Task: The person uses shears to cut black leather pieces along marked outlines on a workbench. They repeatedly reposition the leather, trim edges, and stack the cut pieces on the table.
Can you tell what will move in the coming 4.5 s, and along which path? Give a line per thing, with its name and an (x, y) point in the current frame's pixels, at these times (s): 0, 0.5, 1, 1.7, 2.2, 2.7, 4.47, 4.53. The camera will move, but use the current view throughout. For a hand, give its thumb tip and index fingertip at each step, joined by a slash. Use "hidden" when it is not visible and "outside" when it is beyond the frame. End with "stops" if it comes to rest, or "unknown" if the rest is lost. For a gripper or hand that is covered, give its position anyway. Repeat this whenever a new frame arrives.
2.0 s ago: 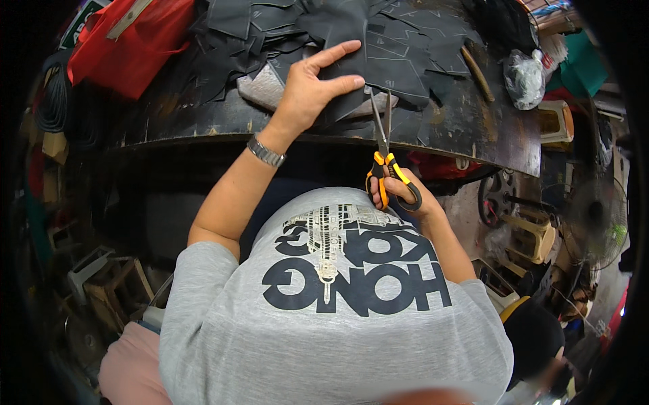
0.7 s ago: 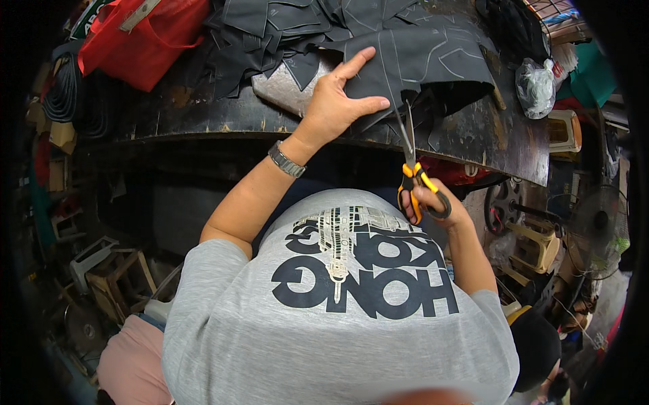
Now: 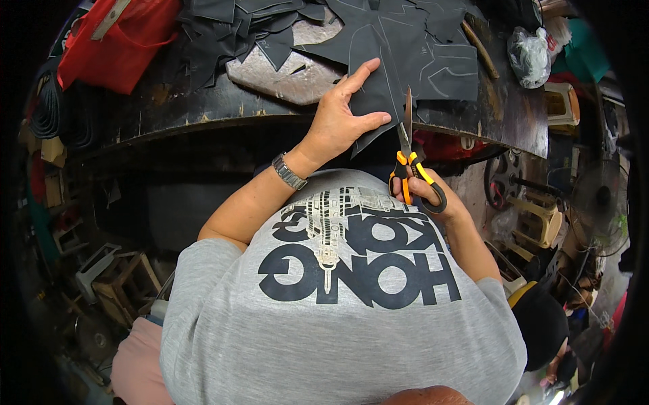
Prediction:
yellow and black shears: (409, 155) (407, 157) (406, 160) (402, 148) (404, 148) (400, 143) (406, 151) (406, 151)
left hand: (387, 120)/(378, 64) (386, 123)/(378, 66) (384, 123)/(374, 65) (386, 130)/(376, 70) (384, 99)/(382, 55) (381, 113)/(372, 51) (389, 56)/(369, 11) (388, 51)/(366, 4)
right hand: (406, 181)/(398, 191) (403, 179)/(398, 190) (392, 186)/(400, 197) (394, 169)/(396, 186) (394, 171)/(400, 186) (388, 155)/(393, 178) (398, 175)/(400, 185) (400, 176)/(401, 186)

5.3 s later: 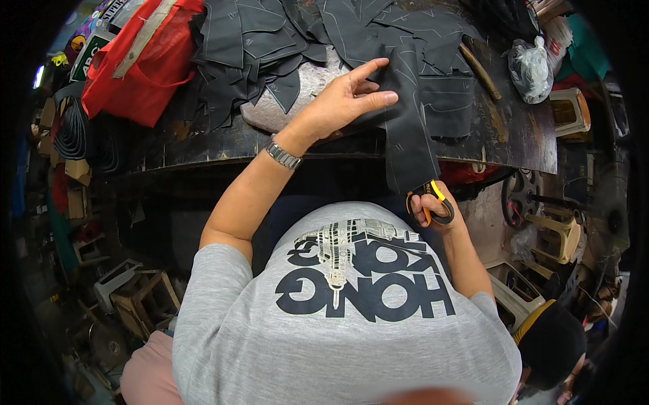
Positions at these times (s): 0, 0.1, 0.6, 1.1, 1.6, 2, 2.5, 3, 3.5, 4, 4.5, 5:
yellow and black shears: (428, 178) (427, 177) (402, 162) (396, 161) (394, 164) (394, 162) (394, 159) (394, 167) (396, 162) (396, 164) (398, 162) (391, 154)
black leather sheet with marked outlines: (408, 89) (408, 89) (395, 95) (390, 96) (390, 96) (390, 96) (390, 95) (391, 98) (398, 97) (400, 97) (390, 97) (376, 92)
left hand: (389, 99)/(385, 64) (393, 93)/(389, 62) (384, 127)/(393, 76) (378, 134)/(379, 73) (377, 134)/(379, 75) (374, 126)/(380, 76) (378, 128)/(379, 75) (382, 128)/(379, 82) (391, 129)/(385, 82) (394, 132)/(388, 85) (380, 113)/(376, 78) (365, 121)/(368, 69)
right hand: (420, 198)/(417, 208) (417, 197)/(415, 205) (395, 186)/(397, 197) (392, 183)/(388, 194) (383, 186)/(388, 200) (384, 184)/(390, 199) (395, 175)/(382, 192) (392, 178)/(374, 200) (395, 170)/(373, 187) (387, 170)/(373, 191) (388, 176)/(383, 194) (392, 182)/(391, 188)

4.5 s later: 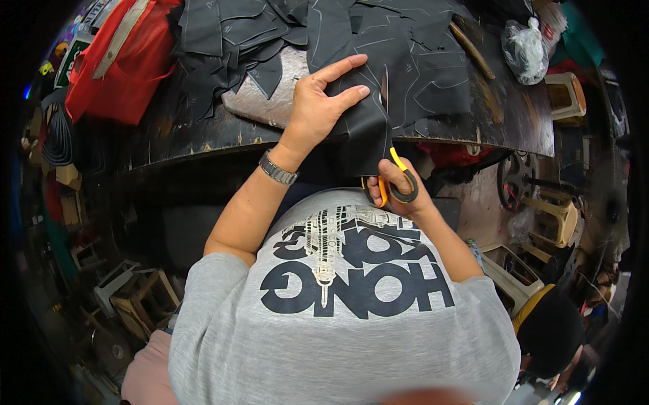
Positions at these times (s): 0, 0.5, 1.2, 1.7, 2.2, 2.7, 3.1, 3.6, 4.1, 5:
yellow and black shears: (389, 145) (381, 136) (384, 136) (387, 139) (380, 127) (382, 132) (385, 125) (396, 64) (403, 89) (391, 86)
black leather sheet with marked outlines: (378, 77) (363, 72) (352, 68) (349, 74) (345, 71) (345, 72) (339, 77) (354, 24) (366, 20) (343, 19)
left hand: (368, 94)/(362, 58) (352, 102)/(353, 49) (348, 99)/(345, 36) (347, 96)/(345, 36) (351, 100)/(338, 34) (353, 101)/(338, 31) (344, 102)/(356, 22) (377, 54)/(374, 18) (377, 31)/(368, 11) (363, 43)/(352, 13)
right hand: (379, 160)/(374, 179) (383, 166)/(383, 172) (383, 165)/(389, 172) (377, 170)/(391, 177) (374, 159)/(386, 166) (374, 163)/(391, 175) (399, 151)/(396, 163) (388, 87)/(380, 110) (386, 120)/(391, 128) (375, 120)/(387, 131)

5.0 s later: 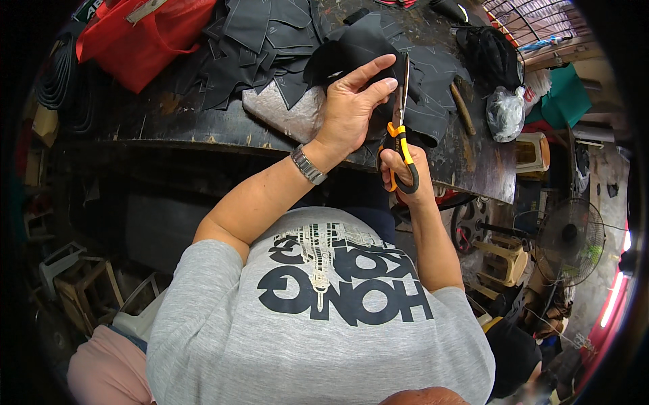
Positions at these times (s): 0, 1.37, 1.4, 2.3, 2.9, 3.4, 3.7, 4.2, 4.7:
yellow and black shears: (398, 127) (386, 169) (387, 169) (375, 162) (372, 155) (372, 160) (374, 155) (375, 161) (373, 155)
black leather sheet with marked outlines: (380, 61) (388, 87) (388, 87) (372, 95) (367, 93) stops
left hand: (390, 86)/(388, 57) (375, 117)/(381, 92) (371, 112)/(376, 88) (360, 113)/(355, 77) (369, 121)/(358, 78) (363, 113)/(354, 71) (369, 118)/(362, 73) (365, 118)/(362, 72) (367, 126)/(364, 72)
right hand: (379, 152)/(383, 163) (375, 195)/(369, 206) (376, 195)/(370, 206) (360, 185)/(359, 194) (354, 174)/(354, 181) (354, 182)/(361, 195) (361, 178)/(361, 190) (360, 185)/(368, 197) (363, 179)/(364, 190)

